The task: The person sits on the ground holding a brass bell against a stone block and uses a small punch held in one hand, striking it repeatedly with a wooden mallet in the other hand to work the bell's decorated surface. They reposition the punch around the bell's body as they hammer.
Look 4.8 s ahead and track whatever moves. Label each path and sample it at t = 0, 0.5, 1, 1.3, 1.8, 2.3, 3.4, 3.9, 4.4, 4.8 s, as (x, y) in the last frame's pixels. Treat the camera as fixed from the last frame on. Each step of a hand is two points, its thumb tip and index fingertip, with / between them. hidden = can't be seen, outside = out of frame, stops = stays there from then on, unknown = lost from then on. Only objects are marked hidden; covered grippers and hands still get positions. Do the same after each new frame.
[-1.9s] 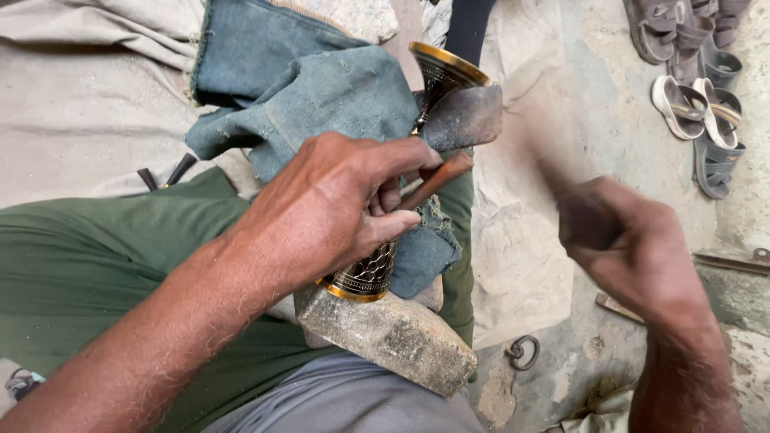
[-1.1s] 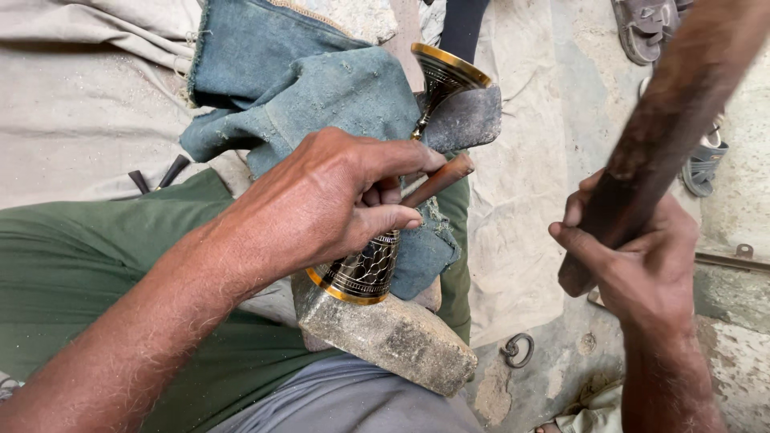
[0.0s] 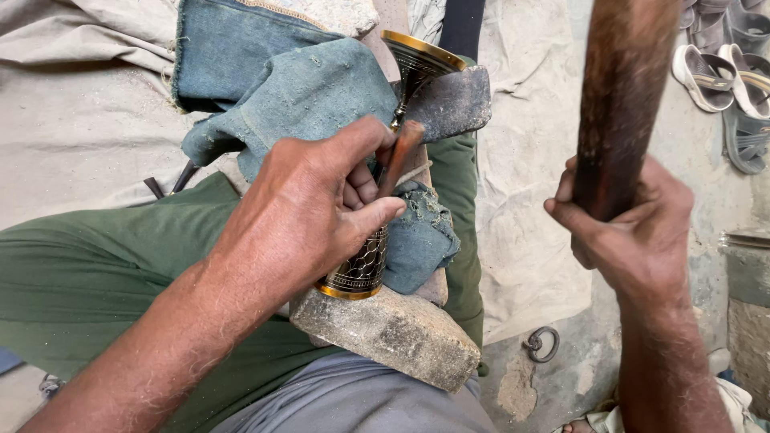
wooden mallet stick: (620, 102) (618, 134) (609, 133) (591, 139) (456, 217) (448, 212) (447, 208) (463, 209) (464, 219) (488, 225)
small brown-handled punch: (397, 162) (400, 156) (414, 172) (396, 124) (324, 166) (300, 370) (375, 379) (302, 261) (350, 228) (373, 233)
left hand: (398, 211)/(387, 160) (400, 210)/(405, 152) (405, 219)/(426, 151) (391, 189)/(403, 125) (347, 184)/(312, 120) (335, 353)/(319, 341) (383, 387)/(380, 361) (319, 268)/(320, 241) (356, 264)/(351, 205) (378, 267)/(379, 207)
right hand: (556, 201)/(568, 181) (564, 196)/(606, 127) (565, 215)/(593, 163) (562, 222)/(586, 172) (441, 245)/(444, 213) (428, 230)/(430, 209) (422, 219)/(430, 209) (439, 219)/(442, 197) (442, 228)/(443, 209) (469, 244)/(470, 211)

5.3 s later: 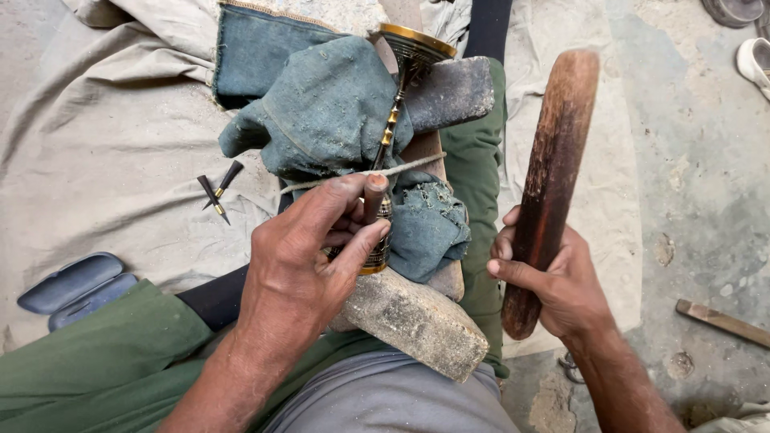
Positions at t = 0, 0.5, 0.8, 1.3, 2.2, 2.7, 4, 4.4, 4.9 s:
wooden mallet stick: (550, 192) (529, 134) (470, 161) (479, 153) (479, 165) (514, 123) (514, 92) (636, 92) (669, 88)
small brown-handled punch: (372, 201) (353, 209) (357, 210) (348, 204) (361, 204) (368, 200) (361, 202) (363, 204) (365, 208)
left hand: (385, 230)/(378, 176) (371, 225)/(347, 185) (371, 225)/(345, 182) (368, 225)/(339, 180) (374, 227)/(358, 173) (380, 228)/(369, 173) (375, 223)/(360, 179) (374, 225)/(359, 179) (376, 226)/(365, 186)
right hand: (494, 266)/(506, 223) (555, 212)/(564, 179) (570, 201)/(546, 152) (584, 182)/(572, 134) (576, 200)/(563, 161) (571, 188)/(574, 140) (553, 166)/(547, 116) (576, 191)/(592, 152) (577, 172)/(594, 144)

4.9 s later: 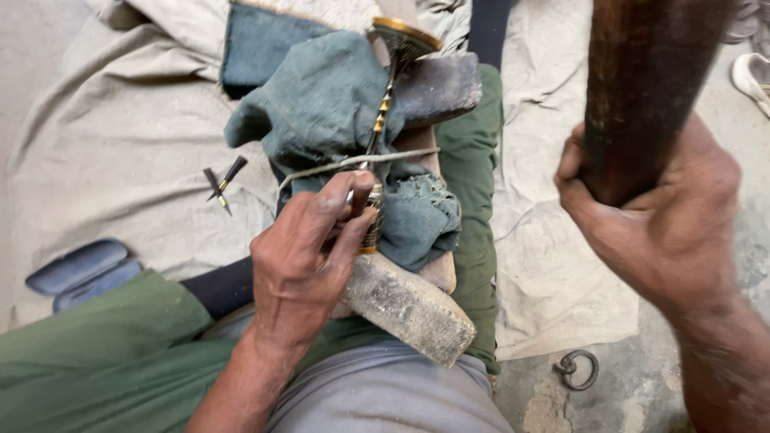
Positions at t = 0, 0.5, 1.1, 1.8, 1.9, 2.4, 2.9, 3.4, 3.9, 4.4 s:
wooden mallet stick: (644, 84) (536, 127) (506, 175) (489, 233) (492, 232) (498, 231) (531, 281) (509, 288) (478, 235) (498, 278)
small brown-handled punch: (360, 196) (370, 200) (378, 204) (313, 209) (310, 203) hidden hidden hidden hidden hidden
engraved brass bell-shaped goblet: (373, 212) (373, 212) (373, 212) (351, 201) (351, 199) (355, 198) (358, 203) (336, 208) (333, 211) (324, 207)
wooden work board: (417, 142) (417, 142) (417, 142) (417, 142) (417, 142) (417, 142) (417, 142) (417, 142) (417, 142) (389, 99)
left hand: (370, 215)/(360, 174) (372, 219)/(369, 179) (377, 225)/(383, 183) (361, 236)/(316, 181) (366, 235)/(324, 178) (350, 220)/(337, 176) (348, 206)/(333, 169) (349, 214)/(333, 174) (327, 207)/(305, 175) outside
right hand: (561, 164)/(576, 138) (575, 194)/(584, 157) (565, 204)/(572, 182) (458, 251)/(469, 228) (463, 247)/(473, 225) (466, 230)/(475, 216) (499, 309)/(500, 262) (485, 293)/(489, 262) (480, 287)/(496, 257) (532, 62)/(522, 50)

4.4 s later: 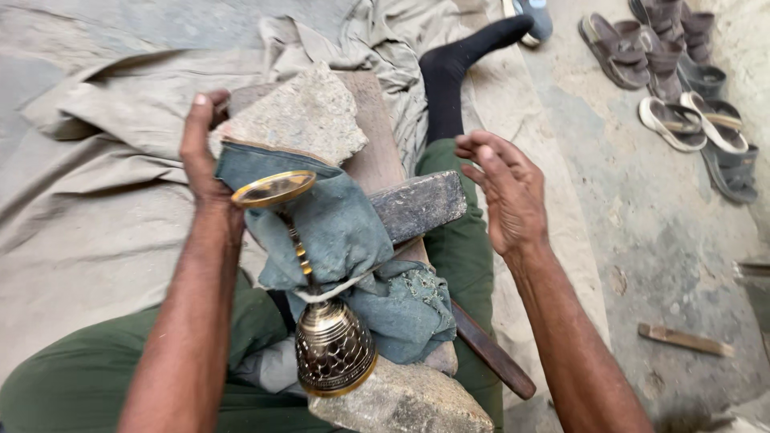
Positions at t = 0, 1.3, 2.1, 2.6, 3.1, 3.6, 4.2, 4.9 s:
wooden mallet stick: (487, 349) (469, 354) (580, 252) (464, 160) (470, 166) (476, 227) (465, 156) (378, 187)
small brown-handled punch: hidden (161, 299) (323, 277) (337, 262) (346, 273) stops
wooden work board: (373, 223) (353, 285) stops
left hand: (190, 51)/(227, 47) (174, 295)/(170, 282) (340, 306)/(324, 264) (356, 305)/(330, 243) (360, 310)/(339, 252) (358, 306)/(339, 245) (356, 308)/(337, 247) (359, 313)/(348, 251)
right hand: (484, 149)/(473, 135) (470, 352)/(472, 306) (514, 310)/(534, 269) (519, 220)/(525, 191) (564, 224)/(547, 198) (585, 240)/(571, 208) (501, 224)/(486, 185) (495, 221)/(489, 187)

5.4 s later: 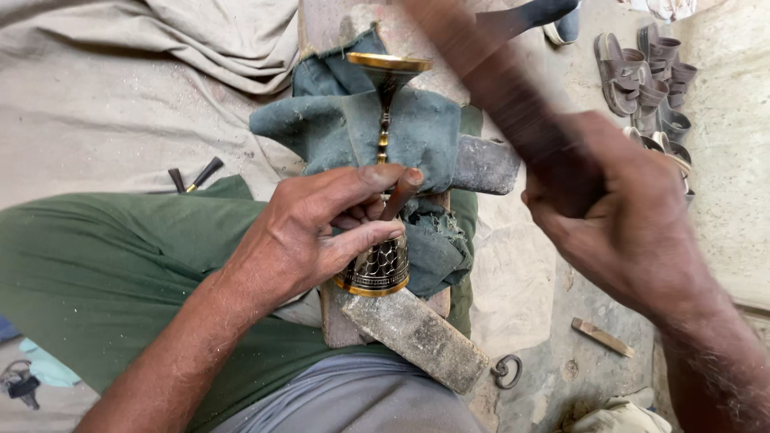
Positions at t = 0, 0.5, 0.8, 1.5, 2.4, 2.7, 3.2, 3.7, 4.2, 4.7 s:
wooden mallet stick: (511, 102) (534, 143) (504, 248) (614, 217) (477, 242) (490, 220) (558, 219) (640, 178) (588, 214) (674, 190)
small brown-handled punch: (399, 197) (306, 215) (286, 240) (390, 243) (391, 249) (396, 241) (405, 242) (405, 238) stops
left hand: (392, 237)/(405, 176) (347, 227)/(327, 185) (315, 253)/(296, 213) (392, 265)/(393, 222) (393, 267)/(396, 225) (396, 264)/(398, 227) (400, 265)/(408, 224) (401, 260)/(411, 220) (400, 261)/(403, 221) (402, 260)/(405, 217)
right hand: (531, 187)/(540, 152) (519, 226)/(536, 194) (467, 289)/(479, 260) (522, 303)/(560, 217) (515, 288)/(524, 206) (525, 292)/(537, 211) (548, 290)/(572, 209) (563, 281)/(585, 226) (566, 281)/(584, 234) (560, 278)/(558, 223)

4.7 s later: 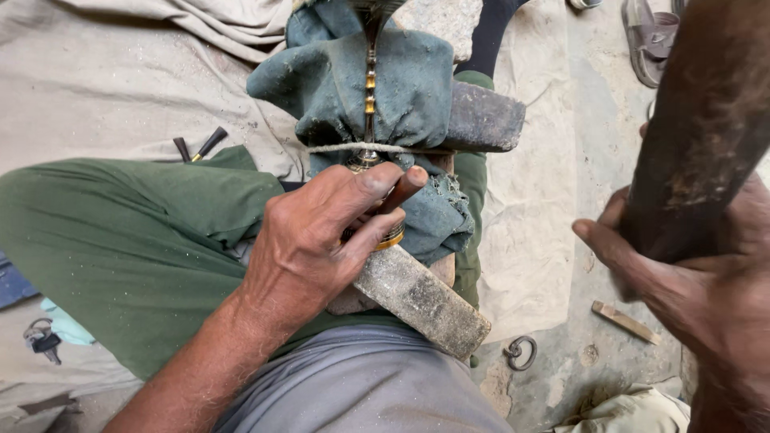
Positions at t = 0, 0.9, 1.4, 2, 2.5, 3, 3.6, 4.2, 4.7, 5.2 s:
wooden mallet stick: (704, 138) (460, 195) (490, 183) (481, 190) (474, 167) (477, 140) (443, 159) (496, 131) (484, 129) (554, 139)
small brown-handled punch: (401, 192) (321, 196) (342, 210) (382, 204) (374, 201) (380, 198) (379, 190) (383, 196) (382, 197) (267, 224)
left hand: (400, 220)/(402, 172) (334, 218)/(328, 161) (360, 230)/(350, 187) (387, 219)/(384, 186) (381, 217)/(372, 186) (386, 216)/(379, 178) (386, 213)/(382, 173) (388, 217)/(376, 180) (387, 214)/(382, 178) (326, 213)/(276, 169)
right hand: (573, 244)/(571, 182) (456, 275)/(446, 217) (459, 262)/(468, 216) (542, 251)/(553, 174) (540, 236)/(557, 159) (532, 231)/(542, 154) (527, 233)/(531, 151) (521, 218)/(543, 125) (519, 220)/(554, 129) (510, 224)/(536, 165)

